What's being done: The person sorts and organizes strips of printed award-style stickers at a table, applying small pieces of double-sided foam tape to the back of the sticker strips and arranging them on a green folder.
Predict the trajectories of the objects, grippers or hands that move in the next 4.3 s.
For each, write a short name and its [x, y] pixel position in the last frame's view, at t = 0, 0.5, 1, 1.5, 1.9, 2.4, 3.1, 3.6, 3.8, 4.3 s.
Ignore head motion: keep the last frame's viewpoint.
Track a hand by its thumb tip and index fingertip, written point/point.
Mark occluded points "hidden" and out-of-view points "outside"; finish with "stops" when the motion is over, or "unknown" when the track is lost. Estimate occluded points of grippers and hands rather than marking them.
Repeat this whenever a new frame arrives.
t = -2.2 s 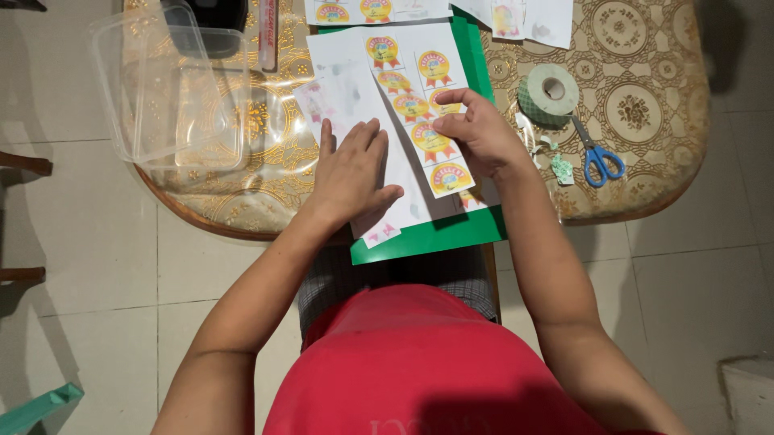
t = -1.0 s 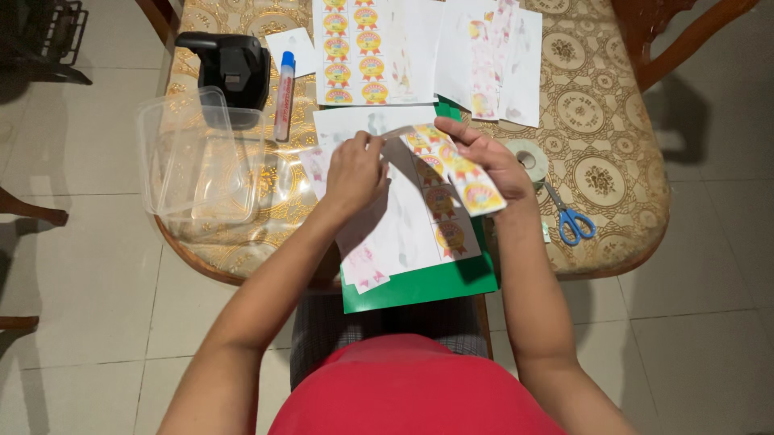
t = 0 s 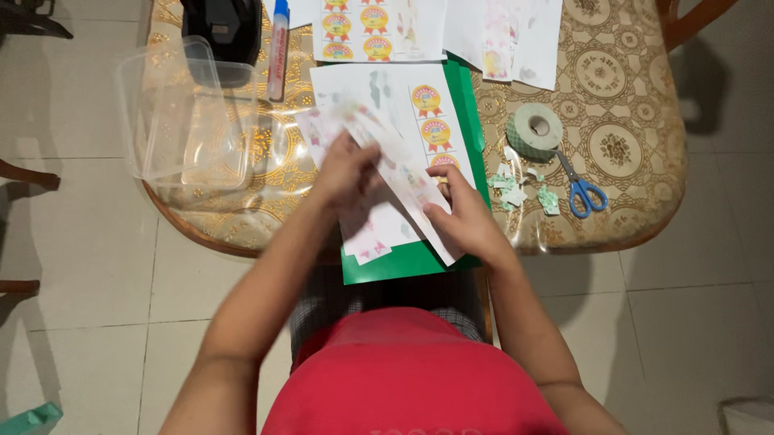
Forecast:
award sticker strip with pink-stained back: [435, 139] [435, 139] [435, 139] [435, 134] [439, 139] [457, 132] [453, 157] [507, 174] [525, 147] [404, 129]
left hand: [380, 146]/[379, 116] [330, 86]/[315, 73] [406, 113]/[395, 55] [404, 120]/[386, 42] [406, 122]/[403, 65] [423, 116]/[430, 107] [438, 147]/[428, 130] [441, 168]/[436, 141] [398, 125]/[391, 106] [312, 158]/[296, 137]
right hand: [425, 210]/[428, 177] [426, 194]/[429, 178] [430, 91]/[428, 75] [410, 79]/[410, 73] [424, 81]/[428, 77] [467, 66]/[468, 59] [458, 159]/[458, 162] [521, 154]/[517, 148] [539, 128]/[539, 104] [408, 188]/[418, 177]

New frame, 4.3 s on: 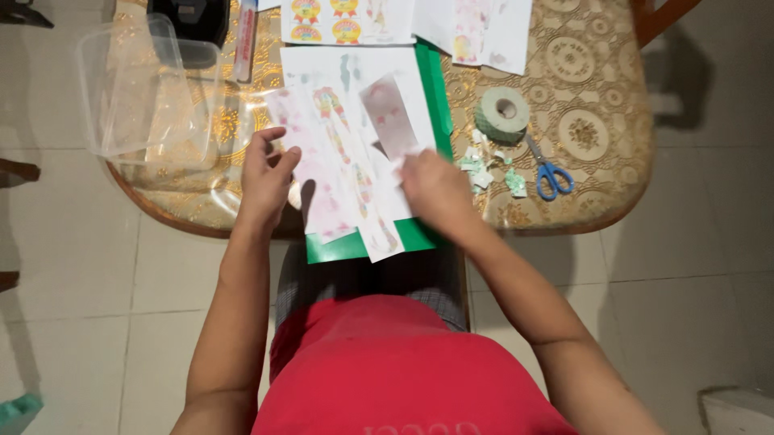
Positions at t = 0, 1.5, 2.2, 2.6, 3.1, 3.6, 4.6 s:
long award sticker strip: [357, 172] [357, 172] [381, 161] [485, 88] [532, 74] [552, 60] [600, 53]
award sticker strip with pink-stained back: [391, 121] [397, 152] [440, 141] [565, 82] [606, 72] [619, 90] [619, 90]
pink-stained paper strip: [312, 163] [305, 139] [335, 126] [469, 42] [520, 54] [519, 52] [517, 49]
smudged white paper sheet: [363, 133] [368, 122] [402, 103] [517, 52] [564, 50] [574, 53] [584, 50]
left hand: [299, 150]/[284, 128] [312, 168]/[295, 120] [329, 157]/[318, 103] [443, 73]/[450, 11] [507, 49]/[514, 12] [499, 58]/[506, 28] [500, 51]/[503, 20]
right hand: [398, 181]/[408, 170] [403, 169]/[426, 142] [443, 161]/[451, 135] [549, 103]/[557, 94] [594, 88]/[598, 91] [547, 79]/[575, 68] [615, 64]/[611, 50]

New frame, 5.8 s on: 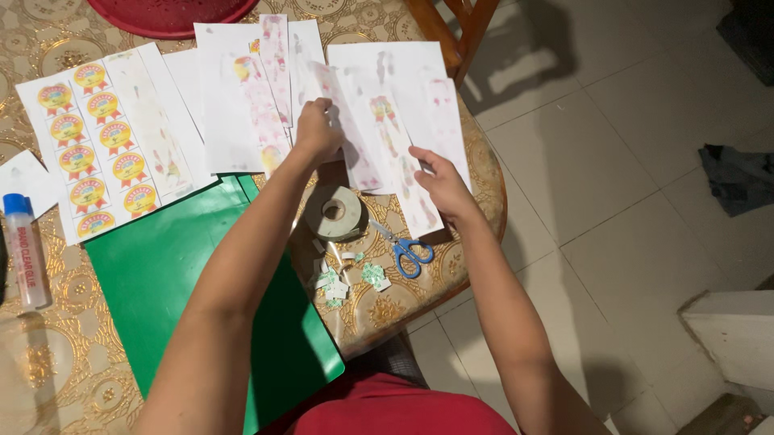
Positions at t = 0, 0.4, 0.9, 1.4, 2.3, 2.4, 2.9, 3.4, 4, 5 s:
long award sticker strip: [402, 166] [403, 186] stops
pink-stained paper strip: [347, 130] [350, 134] [345, 150] stops
sheet of award stickers: [112, 139] [112, 139] [112, 139] [147, 154] [197, 295] [207, 326] [219, 330] [209, 350] [202, 363] [202, 363]
faintly stained white sticker strip: [148, 124] [148, 124] [148, 124] [148, 124] [202, 299] [213, 333] [231, 333] [225, 350] stops
roll of green foam tape: [334, 213] [334, 213] [334, 213] [334, 213] [334, 213] [334, 213] [334, 213] [334, 213] [344, 224] [325, 297]
blue-handled scissors: [405, 250] [405, 250] [405, 250] [405, 250] [405, 250] [405, 250] [405, 250] [405, 250] [401, 247] [402, 281]
left hand: [335, 130]/[329, 103] [339, 137]/[331, 105] [305, 213]/[297, 180] [127, 243]/[94, 228] [153, 398]/[133, 362] outside/[155, 402] [184, 425]/[175, 395] outside/[148, 409] [339, 267]/[348, 246] [322, 306]/[321, 271]
right hand: [415, 174]/[409, 151] [425, 184]/[427, 160] [314, 217]/[311, 190] [223, 211]/[217, 187] [282, 336]/[258, 304] [284, 370]/[266, 332] [301, 339]/[295, 316] [305, 355]/[298, 329] [397, 258]/[399, 245] [413, 296]/[402, 274]

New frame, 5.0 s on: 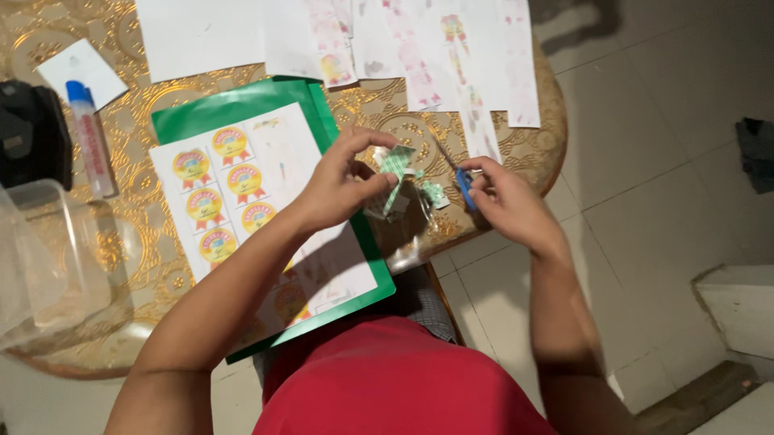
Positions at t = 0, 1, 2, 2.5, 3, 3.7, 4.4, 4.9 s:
roll of green foam tape: [389, 179] [398, 218] [390, 143] [392, 128] stops
blue-handled scissors: [461, 179] [466, 203] [475, 158] [459, 190] stops
small piece of foam tape: hidden hidden [406, 90] [412, 122] [294, 120] [286, 131] stops
left hand: [393, 179]/[396, 145] [405, 224]/[404, 184] [402, 151]/[409, 92] [391, 174]/[403, 125] [267, 168]/[255, 136] [281, 174]/[271, 152] [285, 159]/[276, 149] [302, 163]/[283, 141]
right hand: [472, 193]/[463, 171] [463, 216]/[440, 199] [465, 165]/[459, 150] [429, 132]/[426, 123] [305, 115]/[313, 120] [296, 125]/[315, 132] [292, 118]/[307, 136] [307, 139]/[309, 140]

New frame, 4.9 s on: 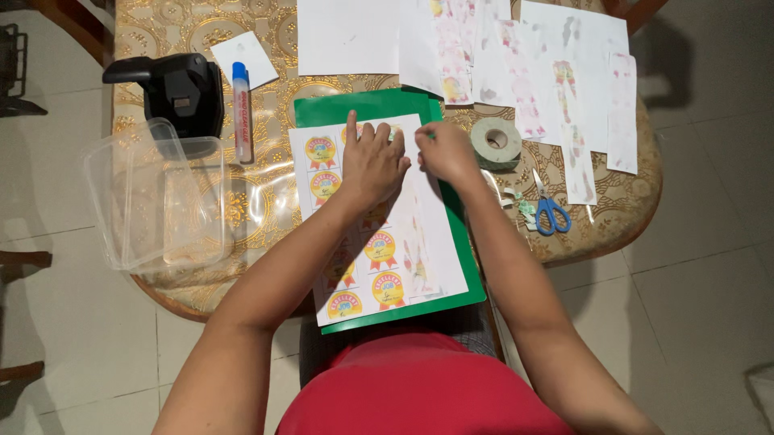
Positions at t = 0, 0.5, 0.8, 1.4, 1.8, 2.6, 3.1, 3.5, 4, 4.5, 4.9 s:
roll of green foam tape: [495, 144] [495, 144] [495, 144] [510, 135] [471, 122] [498, 216] [500, 216] [509, 143] [498, 139] stops
blue-handled scissors: [548, 209] [548, 209] [548, 209] [561, 204] [572, 198] [572, 218] [575, 214] [581, 205] [555, 220] stops
small piece of foam tape: hidden hidden hidden hidden hidden hidden hidden [564, 116] [554, 150] [453, 250] [465, 240]
left hand: [410, 160]/[396, 137] [406, 153]/[392, 138] [473, 172]/[483, 152] [514, 157]/[537, 151] [484, 132]/[499, 103] [524, 218]/[531, 184] [529, 215]/[537, 181] [516, 164]/[561, 115] [509, 194]/[540, 146] [388, 288]/[385, 266] [409, 323]/[415, 291]
right hand: [418, 139]/[415, 141] [425, 157]/[419, 130] [514, 193]/[518, 189] [583, 215]/[580, 204] [587, 212]/[582, 202] [568, 233]/[548, 212] [575, 222]/[552, 211] [587, 215]/[583, 196] [561, 159]/[562, 148] [461, 248]/[462, 251] [465, 275]/[471, 241]

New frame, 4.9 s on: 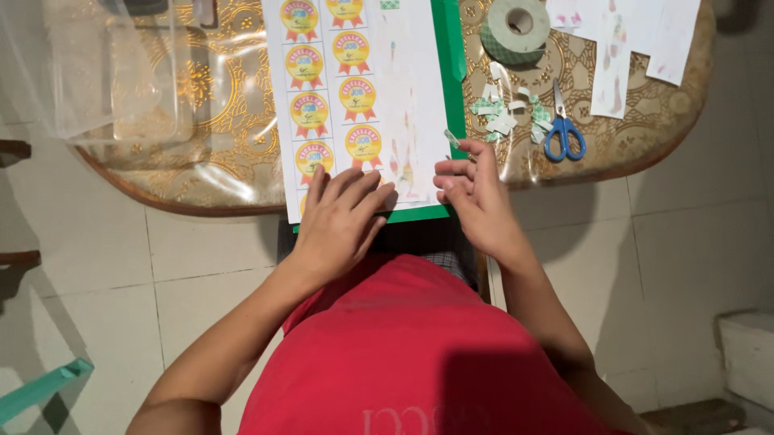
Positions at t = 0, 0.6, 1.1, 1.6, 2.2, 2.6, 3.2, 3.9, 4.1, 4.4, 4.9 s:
faintly stained white sticker strip: [400, 97] [405, 93] [394, 67] [393, 65] stops
roll of green foam tape: [515, 29] [515, 29] [515, 29] [515, 29] [515, 29] [515, 29] [515, 29] [506, 36] [504, 34] [514, 66] [495, 95]
blue-handled scissors: [562, 129] [562, 129] [562, 129] [562, 129] [562, 129] [562, 129] [562, 129] [550, 133] [544, 129] [549, 125] [553, 110]
small piece of foam tape: [452, 139] [464, 114] [456, 89] [396, 58] stops
left hand: [379, 223]/[390, 189] [396, 205]/[403, 166] [401, 206]/[400, 162] [378, 93]/[377, 68] [384, 96]/[383, 60] [397, 107]/[383, 80] [406, 108]/[390, 71] [508, 67]/[541, 45] [516, 60]/[542, 50] [528, 69]/[551, 36] [520, 86]/[530, 52]
right hand: [447, 178]/[459, 143] [432, 158]/[466, 121] [428, 131]/[462, 94] [407, 53]/[408, 59] [399, 55]/[413, 65] [411, 33]/[431, 47] [421, 96]/[404, 63] [561, 141]/[566, 130] [558, 148]/[557, 138] [561, 141]/[557, 136] [556, 129]/[548, 105]

